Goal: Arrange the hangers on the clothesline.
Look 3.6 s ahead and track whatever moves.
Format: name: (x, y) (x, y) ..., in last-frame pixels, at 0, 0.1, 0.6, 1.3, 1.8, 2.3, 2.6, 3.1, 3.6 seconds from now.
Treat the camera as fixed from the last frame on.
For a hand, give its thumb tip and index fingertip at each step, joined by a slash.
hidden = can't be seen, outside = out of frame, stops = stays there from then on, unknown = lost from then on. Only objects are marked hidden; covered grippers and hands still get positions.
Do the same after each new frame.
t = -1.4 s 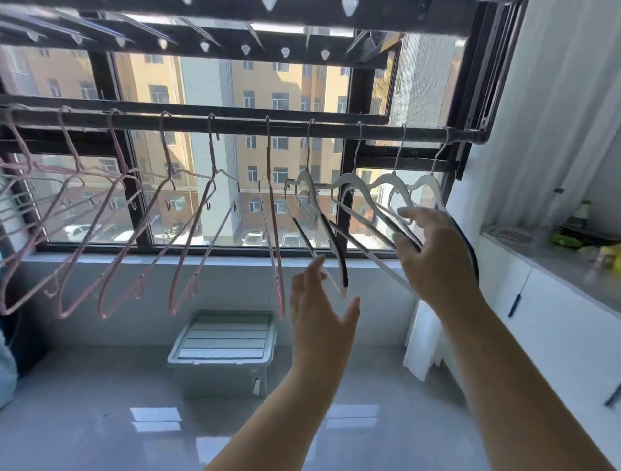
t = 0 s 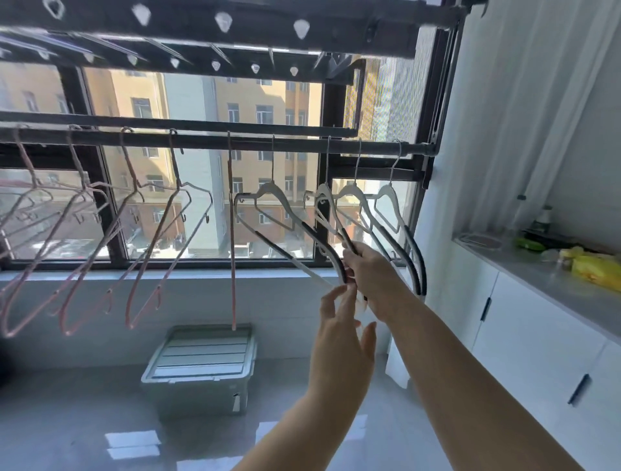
left hand: (374, 323)/(362, 280) (376, 331)/(366, 292) (394, 318)/(383, 277) (366, 320)/(353, 281) (382, 322)/(378, 290) (416, 312)/(406, 273) (420, 316)/(415, 278) (429, 323)/(425, 287) (396, 341)/(398, 308)
right hand: (342, 248)/(334, 246) (343, 247)/(337, 246) (371, 236)/(368, 215) (349, 238)/(342, 221) (366, 232)/(365, 218) (389, 255)/(375, 242) (393, 252)/(375, 238) (397, 252)/(386, 239) (382, 290)/(386, 255)

